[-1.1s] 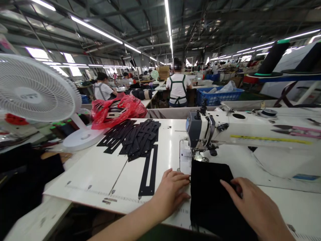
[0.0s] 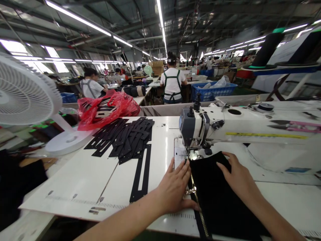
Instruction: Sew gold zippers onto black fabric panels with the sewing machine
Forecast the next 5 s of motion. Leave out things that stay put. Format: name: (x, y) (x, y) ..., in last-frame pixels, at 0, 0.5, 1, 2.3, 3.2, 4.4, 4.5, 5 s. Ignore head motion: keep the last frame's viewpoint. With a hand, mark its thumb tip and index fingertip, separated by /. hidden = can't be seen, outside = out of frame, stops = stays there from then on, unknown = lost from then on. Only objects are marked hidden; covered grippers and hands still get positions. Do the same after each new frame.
black fabric panel with gold zipper: (222, 199) (218, 195) (221, 194) (224, 198) (223, 189) (224, 190) (224, 188) (222, 184)
black slotted zipper frame strip: (141, 172) (141, 172) (141, 172) (179, 196) (192, 191) (192, 189) (192, 188) (194, 186)
left hand: (205, 211)/(195, 168) (207, 223)/(195, 166) (200, 223)/(200, 206) (171, 171)/(180, 165) (187, 180)/(192, 175) (187, 177)/(194, 174) (187, 176)/(194, 173) (190, 176)/(195, 170)
right hand: (220, 160)/(223, 154) (233, 191)/(234, 170) (199, 184)/(192, 167) (199, 187)/(194, 169) (198, 186)/(190, 168) (201, 185)/(191, 169) stops

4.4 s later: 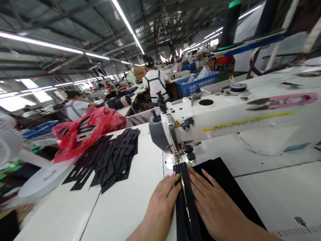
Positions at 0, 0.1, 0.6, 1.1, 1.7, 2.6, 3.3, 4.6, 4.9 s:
black fabric panel with gold zipper: (221, 195) (220, 193) (217, 189) (212, 172) (208, 167) (216, 176) (212, 169) (213, 174) (210, 177)
black slotted zipper frame strip: (186, 203) (185, 202) (186, 198) (186, 184) (183, 178) (187, 187) (186, 179) (188, 186) (188, 190)
left hand: (176, 191)/(184, 184) (176, 190)/(184, 182) (180, 188)/(186, 178) (181, 173)/(185, 168) (179, 172)/(184, 168) (178, 177)/(183, 167) (181, 171)/(185, 166) (181, 167)/(185, 167) (178, 173)/(184, 168)
right hand: (195, 196)/(180, 179) (196, 197)/(180, 180) (197, 195)/(180, 179) (197, 180)/(180, 165) (196, 179)/(180, 164) (192, 180)/(179, 164) (194, 180)/(178, 167) (194, 174)/(180, 162) (192, 178)/(183, 170)

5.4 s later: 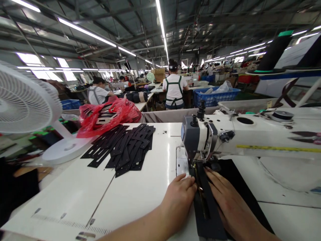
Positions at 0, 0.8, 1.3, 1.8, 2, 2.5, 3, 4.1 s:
black fabric panel with gold zipper: (231, 194) (227, 185) (225, 183) (224, 184) (225, 181) (227, 179) (225, 174) (222, 169)
black slotted zipper frame strip: (204, 199) (200, 187) (201, 184) (201, 183) (200, 179) (199, 175) (198, 171) (196, 168)
left hand: (194, 190)/(200, 184) (196, 179)/(199, 177) (195, 182)/(199, 178) (194, 185)/(199, 181) (196, 190)/(200, 183) (197, 186)/(198, 186) (195, 176)/(197, 176) (194, 172)/(193, 174)
right hand: (210, 194)/(199, 181) (206, 183)/(195, 172) (205, 172)/(202, 172) (203, 163)/(204, 170) (208, 178)/(203, 176) (214, 196)/(200, 184) (213, 182)/(198, 176) (208, 172)/(199, 171)

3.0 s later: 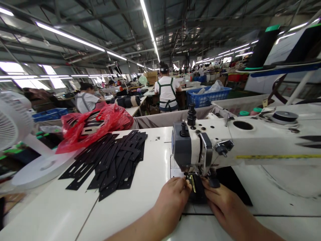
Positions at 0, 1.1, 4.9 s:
black fabric panel with gold zipper: (225, 185) (221, 179) (225, 217)
black slotted zipper frame strip: (195, 183) (193, 179) (213, 185)
right hand: (212, 196)/(195, 191) (207, 184)/(197, 183) unknown

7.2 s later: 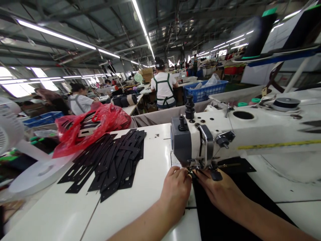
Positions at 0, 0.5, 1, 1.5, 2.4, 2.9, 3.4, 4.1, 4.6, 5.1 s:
black fabric panel with gold zipper: (233, 203) (234, 196) (227, 201) (221, 215) (228, 203) (227, 201) (231, 204) (231, 205) (231, 207) (232, 202)
black slotted zipper frame strip: (222, 167) (223, 166) (210, 201) (214, 191) (214, 197) (201, 203) (204, 207) (206, 211) (206, 214) (206, 211)
left hand: (191, 176)/(192, 179) (188, 176)/(191, 179) (192, 193)/(194, 188) (205, 218)/(207, 205) (192, 182)/(194, 185) (191, 205)/(196, 203) (191, 196)/(193, 197) (195, 196)/(199, 188) (196, 196)/(200, 191) (196, 189)/(199, 187)
right hand: (203, 177)/(192, 174) (202, 175)/(192, 172) (220, 225)/(211, 200) unknown

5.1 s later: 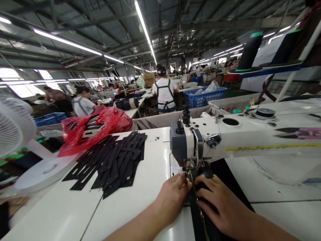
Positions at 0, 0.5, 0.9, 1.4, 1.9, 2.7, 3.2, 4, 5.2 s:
black fabric panel with gold zipper: (223, 199) (224, 203) (226, 205) (225, 201) (224, 198) (218, 186) (213, 181) (216, 182) (215, 180)
black slotted zipper frame strip: (200, 208) (200, 214) (197, 213) (199, 207) (199, 205) (196, 191) (195, 183) (194, 182) (191, 176)
left hand: (191, 188)/(194, 186) (184, 200)/(191, 180) (186, 199)/(194, 182) (194, 208)/(196, 202) (193, 198)/(195, 194) (191, 184)/(191, 183) (189, 182)/(192, 179) (191, 198)/(198, 185) (192, 187)/(192, 190)
right hand: (201, 195)/(195, 194) (205, 212)/(193, 198) (200, 199)/(192, 192) (207, 214)/(196, 193) (204, 204)/(194, 186) (197, 183)/(183, 174) (195, 174)/(188, 171) (198, 167)/(199, 173) (205, 190)/(193, 184)

